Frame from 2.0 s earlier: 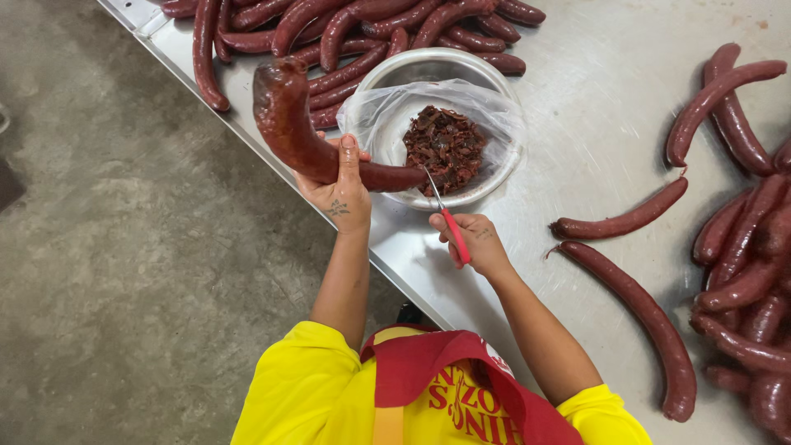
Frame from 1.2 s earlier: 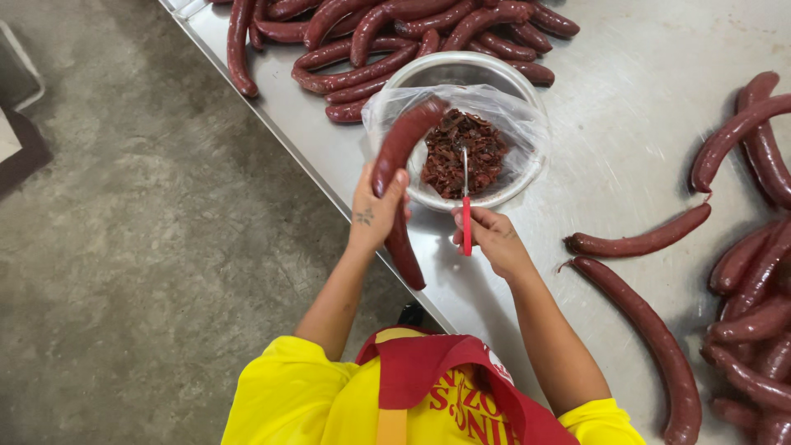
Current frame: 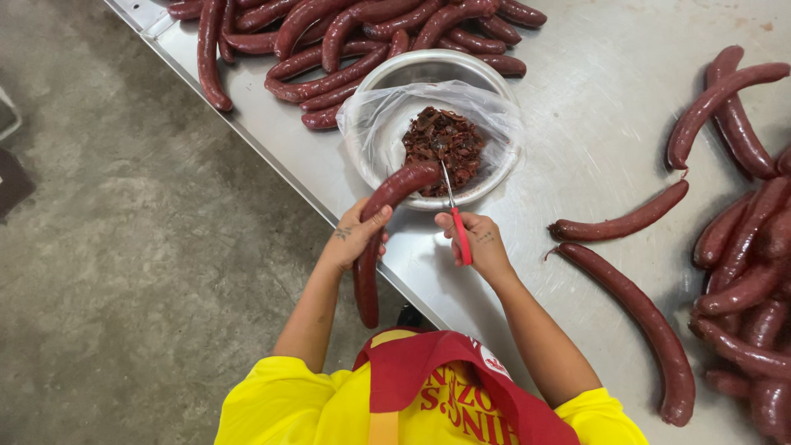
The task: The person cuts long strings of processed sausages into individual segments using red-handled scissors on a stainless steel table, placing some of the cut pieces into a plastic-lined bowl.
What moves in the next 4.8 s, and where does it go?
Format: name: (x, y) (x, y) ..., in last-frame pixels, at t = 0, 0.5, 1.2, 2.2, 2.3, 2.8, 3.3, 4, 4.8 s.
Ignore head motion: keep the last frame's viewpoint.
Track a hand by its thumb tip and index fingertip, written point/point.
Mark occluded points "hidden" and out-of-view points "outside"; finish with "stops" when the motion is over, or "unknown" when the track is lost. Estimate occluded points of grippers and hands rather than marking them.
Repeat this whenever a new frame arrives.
red-handled scissors: (455, 216) (512, 220) (671, 295) (472, 243) (466, 236) (462, 213) (459, 209) (448, 199) (455, 209)
sausage with blackened tip: (646, 314) (646, 314) (660, 322) (338, 141) (337, 151) (329, 137) (326, 144) (342, 186) (367, 206)
left hand: (388, 208)/(388, 204) outside (618, 299)/(592, 301) (361, 148)/(339, 99) (362, 164)/(344, 106) (368, 162)/(358, 104) (378, 167)/(378, 113) (371, 187)/(369, 173) (383, 200)/(384, 207)
right hand: (440, 217)/(447, 237) (517, 212)/(489, 224) (681, 306)/(629, 280) (468, 241)/(455, 256) (460, 236)/(451, 252) (452, 210)/(453, 238) (452, 204)/(453, 235) (446, 211)/(440, 207) (463, 206)/(445, 224)

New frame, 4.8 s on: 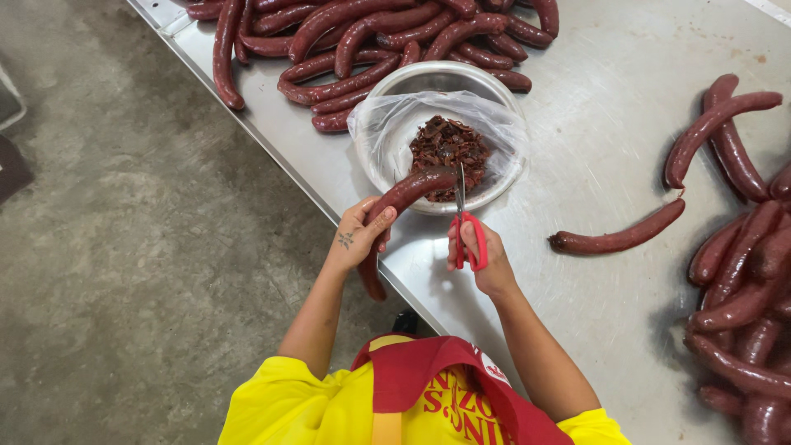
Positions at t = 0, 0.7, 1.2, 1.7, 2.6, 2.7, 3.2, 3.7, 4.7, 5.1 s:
red-handled scissors: (463, 222) (469, 227) (480, 228) (559, 271) (627, 318) (609, 308) (527, 286) (534, 261) (467, 228) (465, 220)
sausage with blackened tip: (383, 215) (395, 237) (373, 185) hidden hidden hidden hidden hidden hidden hidden
slim dark red sausage: (623, 239) (623, 239) (623, 239) (623, 239) (476, 252) (441, 256) (462, 229) (460, 235) (366, 149) (360, 150)
curved dark red sausage: (708, 122) (708, 122) (708, 122) (708, 122) (622, 182) (591, 206) (591, 219) (581, 223) stops
left hand: (392, 208)/(392, 215) (406, 212)/(415, 235) (396, 189)/(388, 176) (525, 38)/(521, 22) (449, 268)/(446, 261) (431, 273)/(441, 242) (456, 238)/(466, 220) (446, 245)/(464, 230) (352, 154)/(352, 119) (353, 150)/(353, 124)
right hand: (472, 220)/(452, 236) (457, 223)/(453, 240) (473, 220)/(462, 243) (562, 262)/(535, 277) (639, 314)/(600, 315) (616, 303)/(579, 307) (561, 277)/(507, 297) (563, 250)/(514, 272) (448, 233)/(459, 232) (451, 218)/(455, 239)

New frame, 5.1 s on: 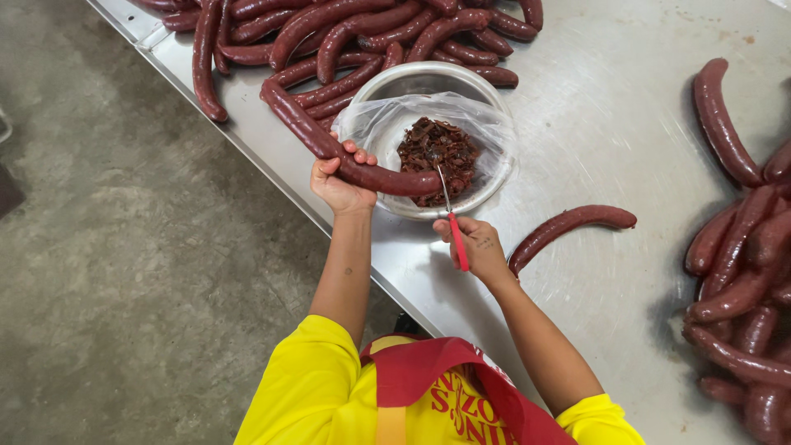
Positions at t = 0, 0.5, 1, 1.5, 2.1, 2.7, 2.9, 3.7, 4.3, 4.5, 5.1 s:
red-handled scissors: (452, 222) (446, 226) (450, 208) (444, 213) (447, 214) (442, 212) (443, 212) (471, 228) (601, 268) (608, 292) (527, 275)
slim dark red sausage: (340, 161) (368, 153) (366, 156) (358, 157) (350, 153) (364, 153) (371, 156) (370, 115) hidden hidden hidden
curved dark red sausage: (566, 221) (566, 221) (566, 221) (566, 221) (566, 221) (566, 221) (566, 221) (566, 221) (566, 221) (558, 221) (446, 135)
left hand: (334, 160)/(333, 134) (343, 126)/(339, 126) (379, 138)/(368, 143) (385, 142)/(361, 148) (391, 144)/(361, 144) (376, 137)/(361, 139) (383, 140)/(376, 142) (400, 117)/(369, 93) (565, 179)/(568, 162) (569, 221)/(568, 196) (473, 121)/(444, 114)
right hand: (437, 222)/(443, 242) (423, 242)/(449, 232) (417, 238)/(459, 201) (433, 220)/(454, 216) (432, 213)/(440, 222) (419, 236)/(448, 214) (433, 222)/(445, 217) (453, 231)/(460, 244) (599, 262)/(563, 265) (604, 286)/(575, 282) (517, 273)/(509, 282)

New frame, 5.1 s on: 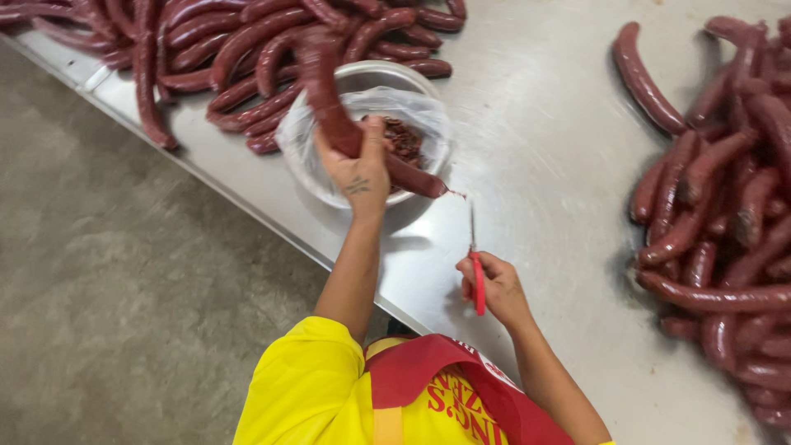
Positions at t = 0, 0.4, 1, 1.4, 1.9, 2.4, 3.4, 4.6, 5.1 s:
red-handled scissors: (476, 262) (389, 227) (404, 214) (400, 225) (400, 233) (430, 235) (628, 366) (626, 368) (511, 305)
curved dark red sausage: (352, 142) (247, 178) (286, 210) (347, 252) (338, 264) hidden hidden hidden hidden
long dark red sausage: (724, 299) (724, 299) (724, 299) (724, 299) (724, 299) (724, 299) (724, 299) (455, 231) (398, 253)
dark red sausage: hidden hidden hidden hidden hidden hidden hidden (718, 191) (505, 214)
dark red sausage: hidden hidden hidden hidden hidden hidden hidden (741, 341) (622, 349)
glossy dark red sausage: hidden hidden hidden hidden hidden hidden hidden (662, 260) (562, 255)
dark red sausage: hidden hidden hidden hidden hidden hidden hidden outside (720, 354)
arched dark red sausage: hidden hidden hidden hidden hidden hidden hidden outside (704, 253)
left hand: (384, 122)/(355, 120) (270, 153)/(233, 161) (290, 184)/(262, 175) (352, 229)/(357, 213) (349, 235)/(358, 226) (257, 11)/(251, 14) (661, 362)/(676, 366) (508, 249)/(497, 239) (416, 267)/(407, 240)
right hand: (465, 262)/(461, 272) (376, 236)/(384, 243) (399, 206)/(395, 234) (380, 238)/(401, 230) (385, 238)/(395, 243) (427, 246)/(431, 248) (633, 403)/(610, 374) (630, 375)/(607, 366) (517, 303)/(498, 313)

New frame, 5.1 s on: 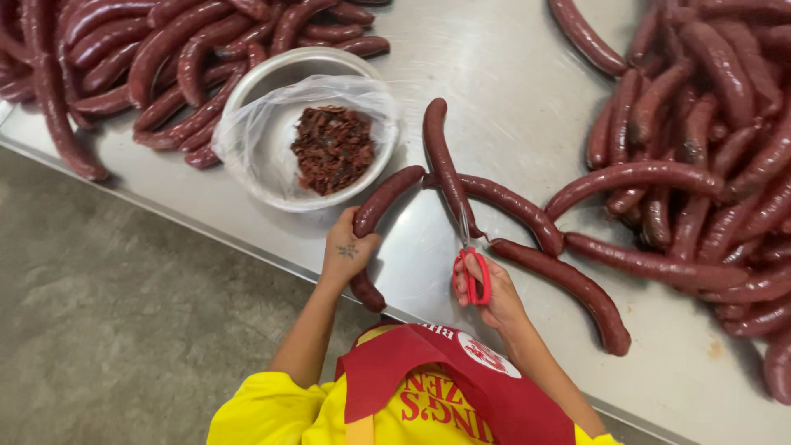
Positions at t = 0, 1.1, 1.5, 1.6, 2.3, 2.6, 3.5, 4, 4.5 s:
red-handled scissors: (470, 257) (428, 218) (390, 233) (378, 227) (357, 213) (358, 216) (364, 209) (505, 211) (505, 292)
long dark red sausage: (363, 226) (321, 217) (198, 171) (198, 173) (209, 172) (208, 175) hidden hidden hidden
dark red sausage: (442, 167) (422, 178) (422, 178) (422, 178) (422, 178) (422, 178) (422, 178) (422, 178) (466, 143)
dark red sausage: (571, 279) (534, 285) stops
glossy dark red sausage: (504, 199) (485, 203) stops
dark red sausage: (655, 267) (605, 283) stops
arched dark red sausage: (633, 174) (604, 165) stops
left hand: (373, 236)/(361, 211) (323, 235)/(306, 207) (231, 173)/(187, 160) (230, 175)/(184, 163) (232, 171)/(190, 169) (231, 177)/(191, 159) outside (444, 212)/(425, 194) (481, 166)/(465, 150)
right hand: (474, 254)/(458, 267) (430, 201)/(421, 228) (378, 236)/(387, 242) (364, 240)/(381, 234) (342, 221)/(367, 226) (335, 233)/(371, 218) (358, 232)/(361, 229) (495, 211)/(480, 219) (518, 282)/(489, 301)

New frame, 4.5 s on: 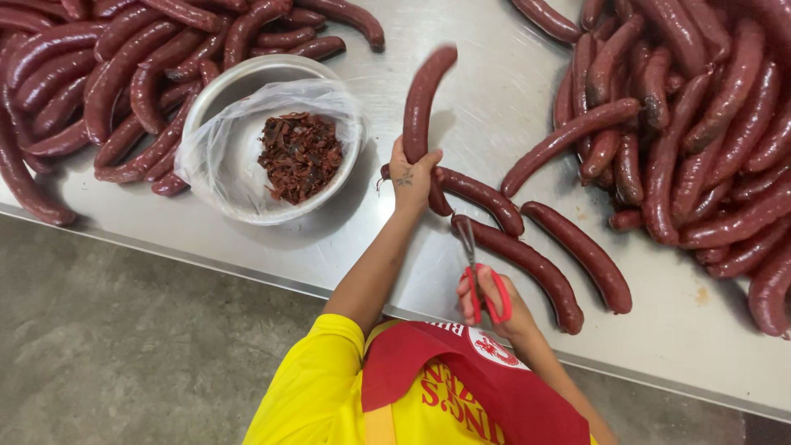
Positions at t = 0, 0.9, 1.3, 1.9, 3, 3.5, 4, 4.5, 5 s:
red-handled scissors: (478, 274) (450, 230) (376, 203) (342, 204) (337, 213) (341, 206) (573, 209) (602, 238) (383, 226)
dark red sausage: (417, 130) (335, 159) (291, 240) (225, 247) (212, 244) hidden hidden hidden hidden
dark red sausage: (529, 260) (529, 260) (529, 260) (529, 260) (529, 260) (529, 260) (527, 254) (512, 217) (125, 197)
left hand: (439, 151)/(422, 136) (368, 182)/(351, 168) (320, 263)/(309, 239) (264, 267)/(248, 244) (248, 270)/(242, 242) (74, 31)/(52, 17) (480, 238)/(503, 219) (488, 233)/(499, 210) (189, 174)/(171, 173)
right hand: (489, 263)/(465, 285) (446, 225)/(437, 246) (361, 207)/(372, 214) (327, 212)/(346, 224) (323, 228)/(334, 226) (341, 219)/(340, 226) (566, 213)/(540, 213) (599, 254)/(562, 236) (374, 238)/(381, 244)

